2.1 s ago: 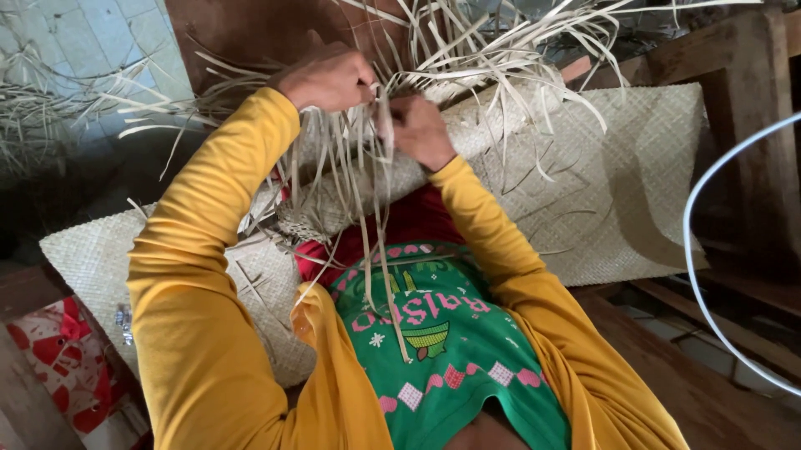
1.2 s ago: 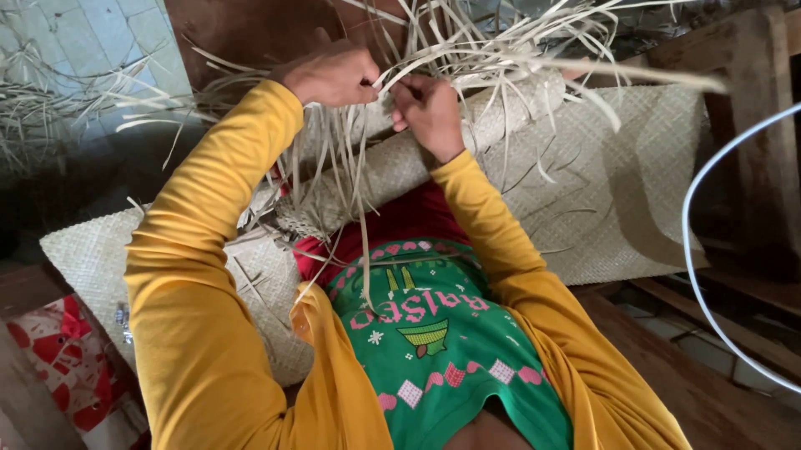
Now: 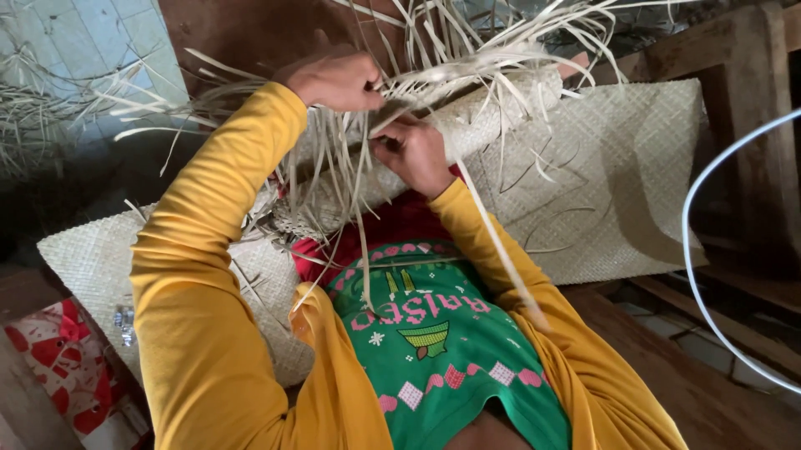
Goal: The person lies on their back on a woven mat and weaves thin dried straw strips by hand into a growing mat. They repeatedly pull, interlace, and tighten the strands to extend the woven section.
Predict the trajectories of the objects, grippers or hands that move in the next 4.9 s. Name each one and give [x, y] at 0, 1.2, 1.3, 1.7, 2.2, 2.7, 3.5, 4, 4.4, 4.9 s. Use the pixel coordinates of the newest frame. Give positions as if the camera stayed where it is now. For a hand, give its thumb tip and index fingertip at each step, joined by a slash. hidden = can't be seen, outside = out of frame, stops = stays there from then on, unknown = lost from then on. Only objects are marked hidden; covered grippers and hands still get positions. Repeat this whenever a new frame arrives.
left hand: [380, 99]/[365, 99] [120, 117]/[128, 142] [200, 179]/[212, 187] [288, 235]/[288, 225] [192, 223]/[148, 225] [353, 75]/[361, 72] [379, 113]/[367, 92] [379, 76]/[376, 56] outside [351, 85]/[339, 94]
right hand: [374, 147]/[370, 137] [477, 155]/[472, 159] [489, 138]/[483, 143] [497, 109]/[493, 105] [473, 154]/[487, 179] [392, 96]/[380, 90] [381, 93]/[380, 98] [351, 25]/outside [392, 124]/[385, 112] [368, 85]/[361, 71]

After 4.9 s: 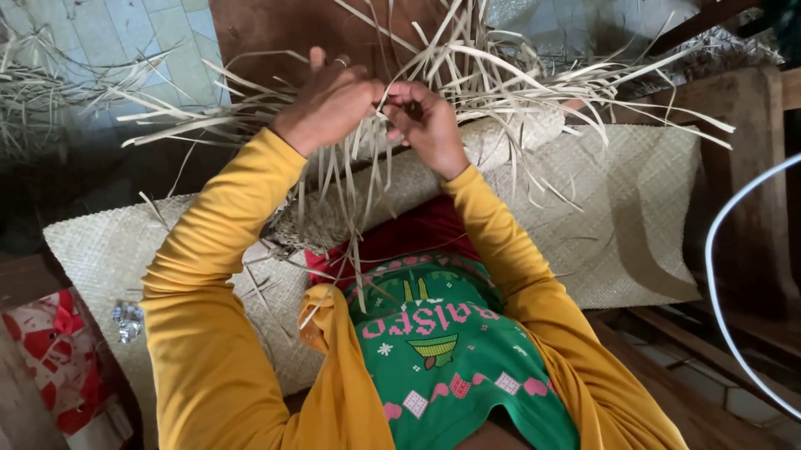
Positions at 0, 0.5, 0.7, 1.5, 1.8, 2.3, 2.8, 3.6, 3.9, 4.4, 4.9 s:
left hand: [371, 109]/[359, 116] [359, 112]/[363, 125] [364, 108]/[366, 124] [363, 118]/[347, 130] [363, 109]/[350, 135] [371, 116]/[359, 131] [374, 118]/[369, 133] [376, 124]/[379, 123] [340, 96]/[331, 119] [340, 115]/[375, 119] [345, 111]/[374, 111]
right hand: [388, 110]/[383, 97] [380, 108]/[384, 103] [385, 105]/[387, 104] [386, 105]/[389, 105] [377, 141]/[372, 140] [376, 139]/[375, 134] [372, 141]/[371, 149] [418, 112]/[420, 97] [443, 105]/[429, 97] [431, 93]/[433, 95] [411, 102]/[419, 100]

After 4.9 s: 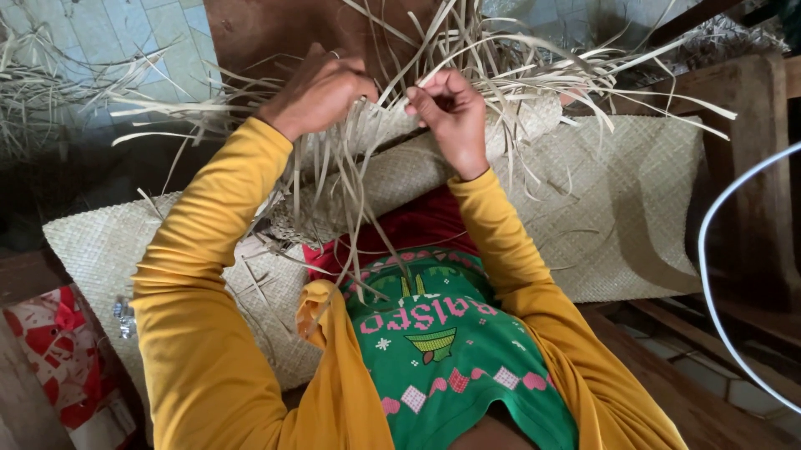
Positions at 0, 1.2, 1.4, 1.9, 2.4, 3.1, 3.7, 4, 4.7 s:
partly woven rolled straw mat with loose strands: [403, 156] [393, 156] [383, 152] [358, 141] [359, 148] [369, 156] [367, 150] [372, 149] [377, 152]
left hand: [345, 103]/[374, 102] [343, 89]/[376, 85] [383, 175]/[394, 171] [303, 172]/[302, 164] [304, 91]/[321, 85] [365, 101]/[375, 114] [292, 22]/outside [362, 104]/[352, 89] [329, 96]/[353, 105]
right hand: [410, 93]/[419, 90] [379, 101]/[358, 91] [357, 105]/[342, 95] [321, 83]/[312, 78] [377, 28]/outside [365, 121]/[358, 101] [437, 75]/[445, 73] [462, 77]/[473, 94] [374, 100]/[362, 80]

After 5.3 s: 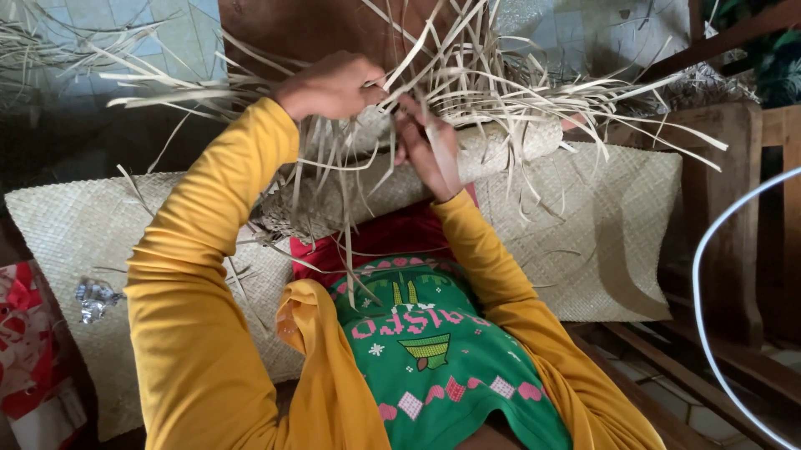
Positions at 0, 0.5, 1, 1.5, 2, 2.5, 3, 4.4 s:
left hand: [384, 97]/[371, 109] [386, 103]/[367, 108] [387, 105]/[380, 105] [380, 102]/[377, 101] [382, 96]/[369, 89] [380, 96]/[374, 86] [352, 98]/[343, 108] [359, 108]/[388, 103]
right hand: [397, 118]/[394, 96] [377, 147]/[369, 129] [398, 125]/[399, 113] [393, 127]/[389, 112] [392, 147]/[375, 138] [377, 128]/[424, 63] [416, 111]/[427, 66] [432, 119]/[443, 67]

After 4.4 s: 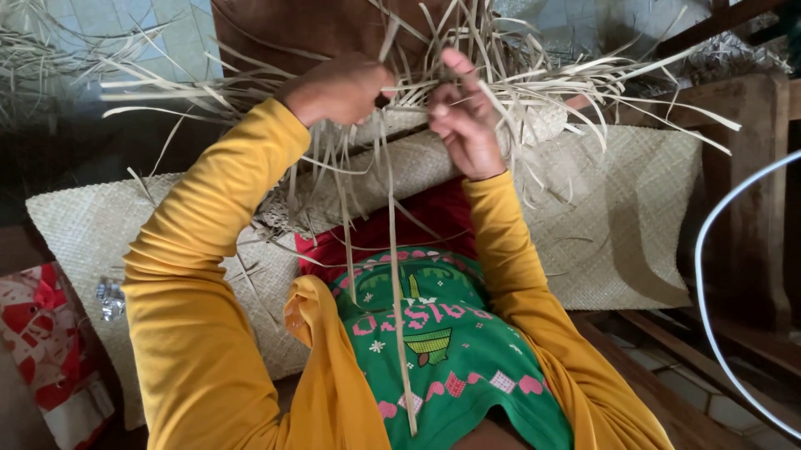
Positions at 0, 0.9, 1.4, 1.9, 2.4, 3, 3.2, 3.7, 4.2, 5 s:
left hand: [357, 105]/[387, 98] [391, 111]/[383, 110] [392, 96]/[388, 93] [391, 92]/[394, 88] [376, 99]/[380, 93] [373, 100]/[375, 97] [377, 95]/[381, 86] [395, 86]/[388, 87] [379, 121]/[383, 101] [378, 113]/[377, 113]
right hand: [431, 112]/[440, 57] [457, 100]/[475, 38] [439, 183]/[435, 123] [410, 145]/[406, 126] [384, 123]/[380, 112] [388, 96]/[388, 93] [397, 112]/[391, 103] [381, 117]/[387, 97] [386, 118]/[392, 108] [393, 104]/[401, 89]

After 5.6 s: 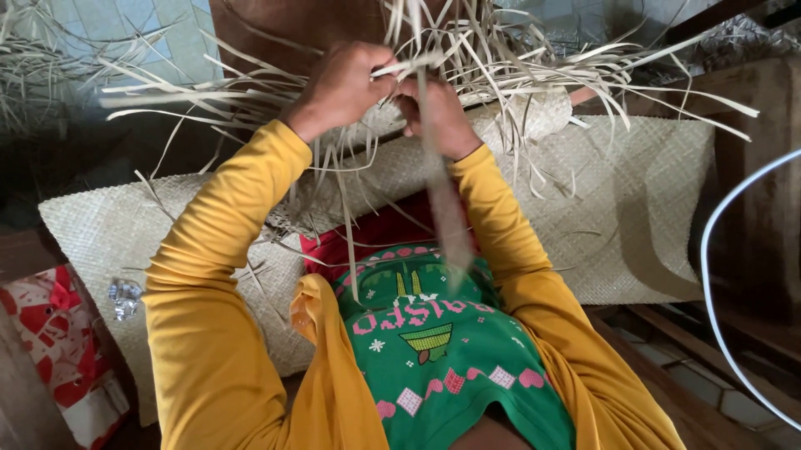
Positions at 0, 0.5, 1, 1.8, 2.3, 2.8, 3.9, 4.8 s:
partly woven rolled straw mat with loose strands: [407, 150] [405, 153] [407, 164] [413, 165] [406, 162] [410, 154] [416, 154] [422, 143]
left hand: [395, 78]/[394, 81] [373, 64]/[365, 35] [76, 180]/[60, 169] [217, 254]/[201, 232] [271, 231]/[271, 223] [376, 142]/[374, 122] [377, 140]/[363, 125] [392, 93]/[372, 100]
right hand: [395, 100]/[389, 104] [445, 55]/[453, 26] [418, 143]/[415, 138] [394, 114]/[387, 124] [427, 81]/[415, 80] [401, 134]/[389, 96] [402, 126]/[395, 124] [406, 83]/[397, 69]

